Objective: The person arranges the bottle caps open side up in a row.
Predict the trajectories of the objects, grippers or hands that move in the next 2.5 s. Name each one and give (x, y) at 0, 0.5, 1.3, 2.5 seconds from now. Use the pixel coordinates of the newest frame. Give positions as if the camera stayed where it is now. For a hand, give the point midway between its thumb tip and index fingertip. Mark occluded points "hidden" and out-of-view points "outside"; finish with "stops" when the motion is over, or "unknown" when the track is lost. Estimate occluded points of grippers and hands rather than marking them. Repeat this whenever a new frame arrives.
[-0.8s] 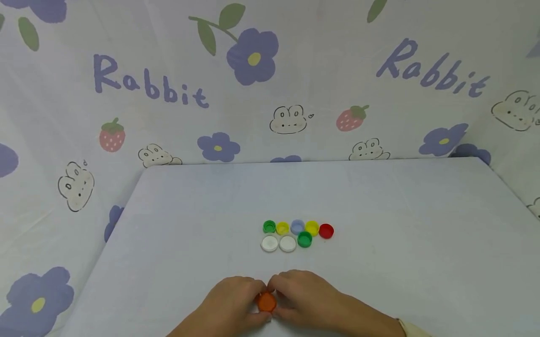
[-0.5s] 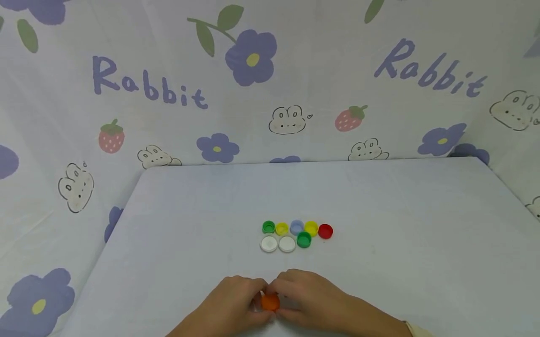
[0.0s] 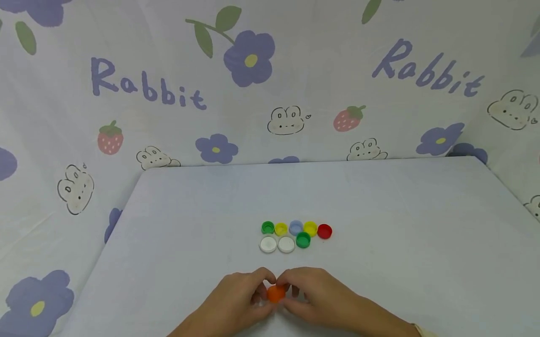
orange bottle cap: (276, 293) (277, 290) (289, 285) (319, 242)
left hand: (280, 285) (285, 281) (293, 276) (315, 238)
right hand: (282, 285) (282, 277) (293, 275) (321, 239)

